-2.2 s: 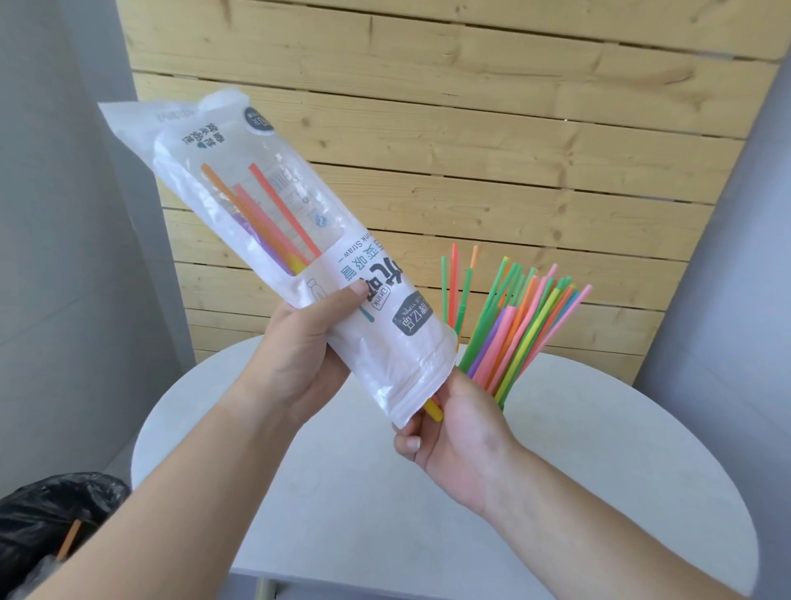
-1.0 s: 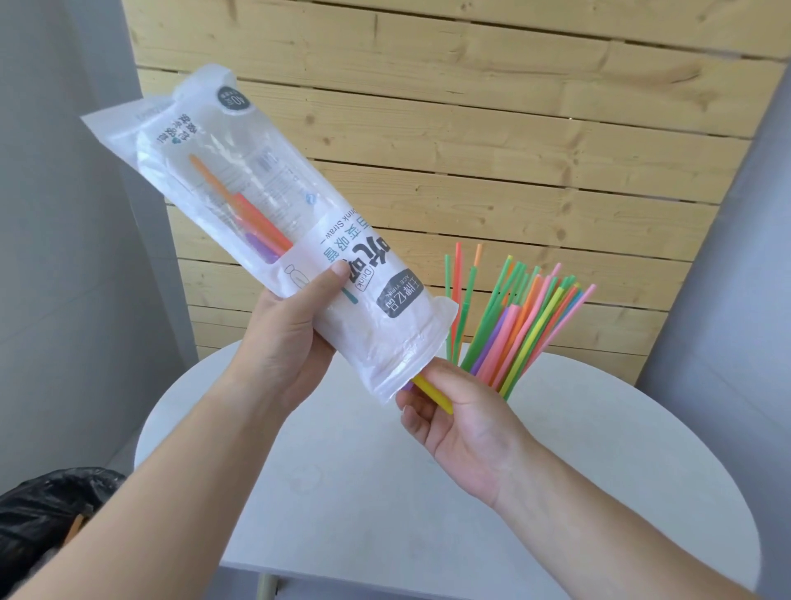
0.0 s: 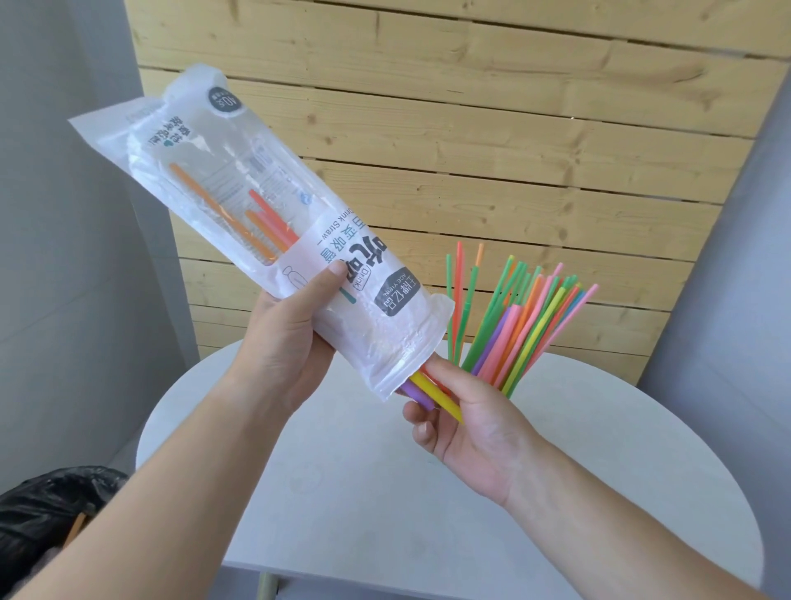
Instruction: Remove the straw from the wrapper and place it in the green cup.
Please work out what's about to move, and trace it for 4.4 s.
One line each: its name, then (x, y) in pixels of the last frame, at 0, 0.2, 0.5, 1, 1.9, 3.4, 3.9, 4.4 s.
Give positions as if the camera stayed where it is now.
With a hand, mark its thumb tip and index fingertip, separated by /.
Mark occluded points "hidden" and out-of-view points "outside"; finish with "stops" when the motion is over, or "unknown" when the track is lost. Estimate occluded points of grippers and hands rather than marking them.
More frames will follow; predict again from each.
white plastic straw wrapper: (284, 229) (287, 231) (266, 235) (285, 230) (273, 203) (261, 229) (261, 259) (269, 287)
bunch of colorful straws: (331, 294) (332, 296) (340, 312) (339, 307) (355, 298) (371, 317) (414, 335) (506, 326)
left hand: (344, 270)/(352, 247) (343, 271)/(351, 248) (330, 266)/(336, 244) (341, 269)/(349, 248) (359, 264)/(367, 241) (337, 268)/(334, 242) (326, 272)/(333, 257) (327, 283)/(336, 277)
right hand: (408, 356)/(399, 364) (406, 369)/(397, 370) (428, 346)/(413, 357) (413, 365)/(411, 369) (447, 350)/(413, 378) (432, 362)/(417, 372) (480, 348)/(470, 354) (584, 322)/(582, 329)

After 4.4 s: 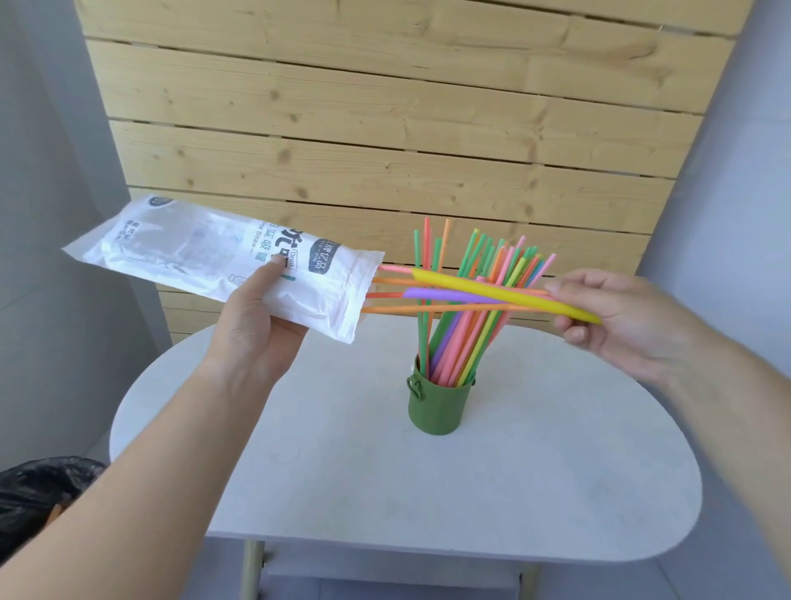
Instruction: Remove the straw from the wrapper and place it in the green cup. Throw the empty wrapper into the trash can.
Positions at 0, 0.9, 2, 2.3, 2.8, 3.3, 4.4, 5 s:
white plastic straw wrapper: (235, 264) (249, 280) (261, 282) (259, 282) (258, 280) (260, 281) (231, 278) outside
bunch of colorful straws: (470, 294) (581, 303) (489, 314) (474, 321) (466, 307) (466, 319) (456, 330) (456, 330)
left hand: (295, 259)/(303, 252) (307, 275)/(308, 267) (316, 276)/(319, 269) (311, 276)/(313, 268) (310, 274)/(311, 266) (313, 275)/(315, 267) (279, 269)/(285, 257) outside
right hand: (541, 288)/(538, 294) (657, 268)/(651, 280) (498, 271)/(507, 277) (470, 279)/(484, 277) (454, 260)/(468, 236) (460, 243)/(459, 223) (479, 211)/(478, 180) outside/(2, 467)

